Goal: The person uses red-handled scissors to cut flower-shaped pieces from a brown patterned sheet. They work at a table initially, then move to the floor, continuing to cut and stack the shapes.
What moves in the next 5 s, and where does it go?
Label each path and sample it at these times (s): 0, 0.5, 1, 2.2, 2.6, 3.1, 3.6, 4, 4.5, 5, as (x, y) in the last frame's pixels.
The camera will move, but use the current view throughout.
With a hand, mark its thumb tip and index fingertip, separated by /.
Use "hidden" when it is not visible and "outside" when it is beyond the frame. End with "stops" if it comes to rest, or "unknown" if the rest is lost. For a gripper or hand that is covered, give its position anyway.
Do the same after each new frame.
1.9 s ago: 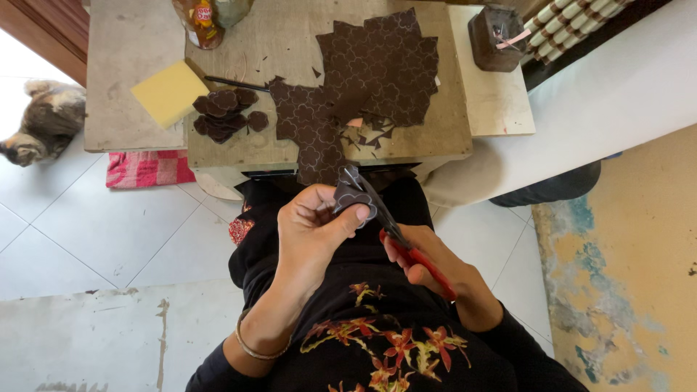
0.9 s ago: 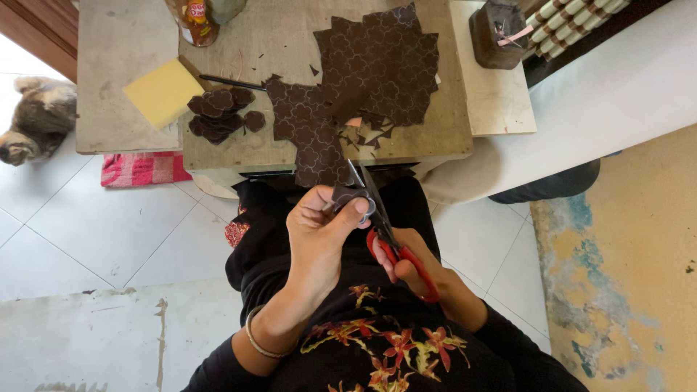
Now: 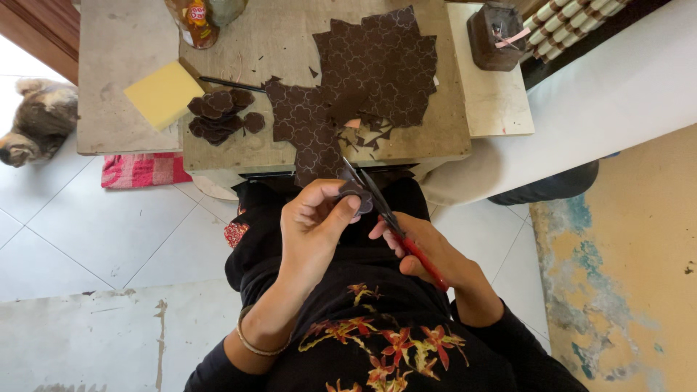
red-handled scissors: (395, 228) (394, 227) (393, 232) (392, 236) (396, 234) (398, 233) (401, 231) (403, 230) (406, 212) (414, 179)
small brown flower cutout: (355, 196) (348, 196) (355, 202) (357, 212) (358, 215) (356, 209) (351, 205) (349, 200) (340, 190) (365, 201)
left hand: (354, 199)/(356, 194) (355, 204)/(344, 175) (362, 211)/(335, 173) (366, 212)/(330, 166) (369, 215)/(331, 158) (370, 209)/(332, 152) (365, 213)/(329, 144) (363, 210)/(331, 141) (351, 193)/(336, 151) (369, 202)/(365, 180)
right hand: (413, 270)/(377, 233) (408, 275)/(376, 236) (410, 275)/(373, 240) (426, 278)/(391, 262) (436, 270)/(402, 260) (424, 275)/(398, 257) (428, 276)/(402, 252) (432, 273)/(415, 252) (426, 255)/(396, 238) (383, 204)/(389, 202)

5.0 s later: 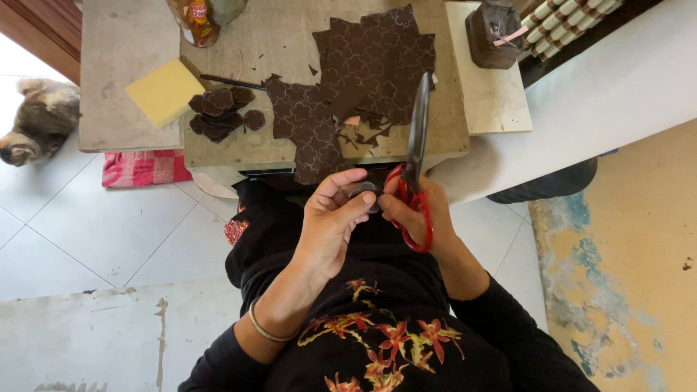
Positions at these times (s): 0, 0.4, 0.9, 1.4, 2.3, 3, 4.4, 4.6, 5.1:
red-handled scissors: (413, 174) (402, 182) (411, 180) (395, 189) (373, 194) (366, 196) (361, 102) (360, 103) (354, 98)
small brown flower cutout: (365, 196) (356, 190) (372, 188) (356, 196) (348, 220) (210, 108) (212, 101) stops
left hand: (368, 197)/(364, 175) (353, 186)/(347, 178) (348, 187)/(360, 181) (353, 196)/(355, 190) (357, 224)/(360, 218) (218, 103)/(184, 83) (293, 120)/(273, 97) (293, 118)/(271, 95) (290, 114)/(267, 85)
right hand: (382, 199)/(389, 198) (373, 209)/(375, 200) (379, 203)/(384, 204) (375, 205)/(373, 199) (363, 209)/(360, 212) (353, 208)/(353, 212) (359, 114)/(372, 103) (358, 114)/(371, 100) (351, 109)/(365, 98)

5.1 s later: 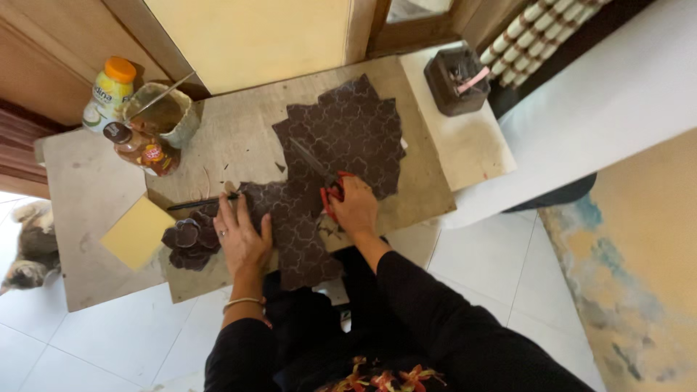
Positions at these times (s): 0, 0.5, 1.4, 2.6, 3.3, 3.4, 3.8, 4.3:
red-handled scissors: (329, 177) (329, 179) (347, 183) (408, 232) (426, 243) (429, 249) (435, 241) (458, 235)
smaller brown flower-patterned sheet: (292, 229) (292, 229) (292, 229) (325, 218) (341, 234) (331, 239) (295, 218) (318, 246)
left hand: (269, 211)/(239, 190) (265, 210)/(238, 189) (262, 208)/(259, 202) (337, 269)/(321, 221) (319, 278)/(320, 236) (333, 287)/(322, 244) (351, 288)/(344, 276) (293, 279)/(298, 260)
right hand: (328, 189)/(340, 175) (328, 191)/(340, 175) (328, 178)/(340, 169) (379, 249)/(393, 237) (399, 265)/(407, 254) (398, 271)/(409, 261) (401, 265)/(416, 257) (428, 237)/(442, 230)

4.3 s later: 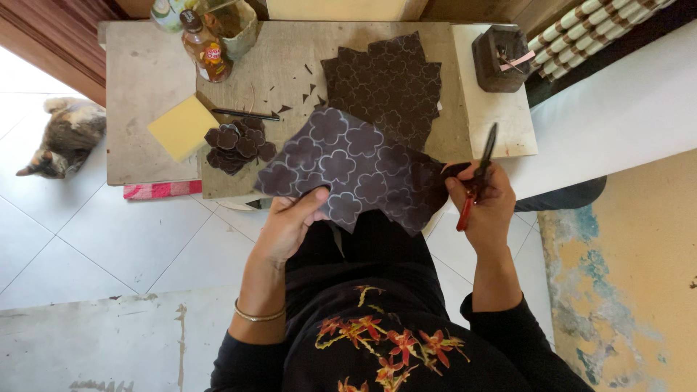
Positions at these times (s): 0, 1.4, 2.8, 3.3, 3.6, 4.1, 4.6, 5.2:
red-handled scissors: (477, 183) (396, 231) (393, 229) (391, 232) (392, 231) (399, 231) (436, 213) (365, 107)
smaller brown flower-patterned sheet: (348, 169) (302, 141) (308, 146) (312, 152) (314, 153) (305, 163) (328, 95) (327, 97)
left hand: (323, 190)/(329, 176) (334, 176)/(321, 154) (343, 183)/(333, 166) (347, 187)/(336, 171) (348, 187)/(337, 170) (326, 188)/(315, 168) (361, 150)/(338, 135) (327, 201)/(279, 153)
right hand: (449, 182)/(464, 176) (382, 254)/(389, 239) (382, 248)/(393, 249) (383, 250)/(394, 253) (384, 252)/(396, 255) (394, 245)/(394, 242) (429, 217)/(424, 230) (347, 116)/(373, 103)

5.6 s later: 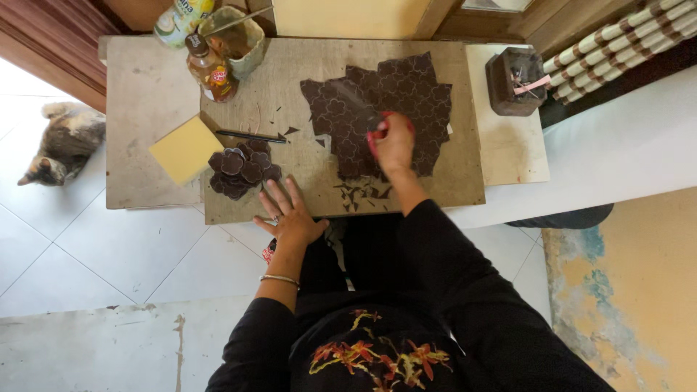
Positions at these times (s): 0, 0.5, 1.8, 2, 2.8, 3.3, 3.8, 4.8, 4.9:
red-handled scissors: (372, 120) (407, 108) (393, 123) (404, 117) (523, 176) (520, 202) (516, 203) stops
smaller brown flower-patterned sheet: (340, 122) (321, 128) hidden hidden hidden hidden hidden hidden hidden
large brown flower-patterned sheet: (401, 109) (375, 110) (364, 107) (367, 115) (471, 159) (476, 188) (469, 192) stops
pile of brown flower cutouts: (242, 169) (242, 169) (242, 169) (242, 169) (248, 160) (248, 159) (256, 159) (264, 159) (262, 159)
pale paper note with handwriting: hidden hidden hidden hidden (435, 184) (443, 201) (438, 204) stops
left hand: (329, 226)/(286, 177) (333, 226)/(286, 181) (406, 188)/(376, 143) (379, 172)/(365, 145) (266, 165)/(215, 164) (264, 160)/(218, 152) (267, 159)/(230, 144) (308, 173)/(282, 149) (300, 172)/(275, 147)
right hand: (373, 123)/(381, 106) (384, 117)/(419, 94) (365, 136)/(379, 111) (373, 133)/(399, 107) (498, 189)/(482, 180) (492, 219)/(487, 207) (498, 210)/(487, 204) stops

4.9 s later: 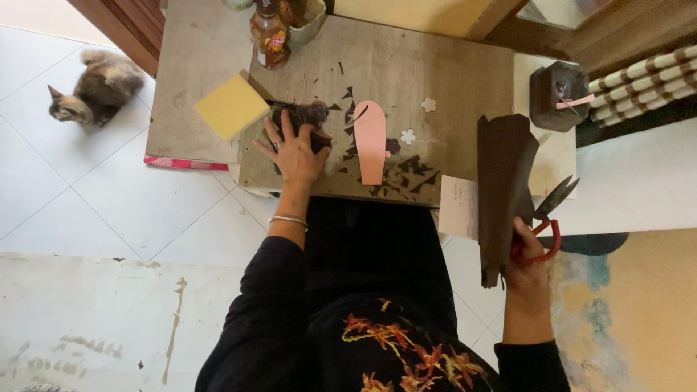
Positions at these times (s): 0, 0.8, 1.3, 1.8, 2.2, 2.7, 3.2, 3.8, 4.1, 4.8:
red-handled scissors: (540, 216) (537, 215) (538, 215) (534, 214) (537, 215) (545, 219) (534, 203) (553, 165) (579, 135) (642, 127)
large brown flower-patterned sheet: (505, 191) (500, 193) (500, 194) (498, 193) (499, 193) (505, 196) (497, 175) (519, 136) (535, 113) (584, 100)
pile of brown flower cutouts: (302, 131) (303, 135) (303, 138) (304, 140) (303, 139) (300, 144) (302, 153) (289, 135) (279, 140) (287, 145)
pale paper note with handwriting: (458, 207) (455, 208) (454, 209) (451, 208) (453, 208) (457, 211) (454, 189) (469, 158) (485, 139) (532, 134)
left hand: (332, 152)/(312, 123) (325, 151)/(314, 101) (314, 136)/(309, 125) (328, 157)/(308, 110) (328, 152)/(312, 120) (311, 154)/(309, 130) (309, 155)/(308, 138) (298, 141)/(288, 123) (292, 146)/(274, 133) (300, 153)/(289, 130)
right hand: (519, 222)/(507, 210) (517, 221)/(503, 212) (516, 224)/(503, 214) (513, 221)/(498, 213) (513, 219)/(500, 213) (518, 229)/(514, 212) (515, 207)/(501, 202) (533, 169)/(520, 166) (544, 152)/(533, 149) (616, 138)/(596, 135)

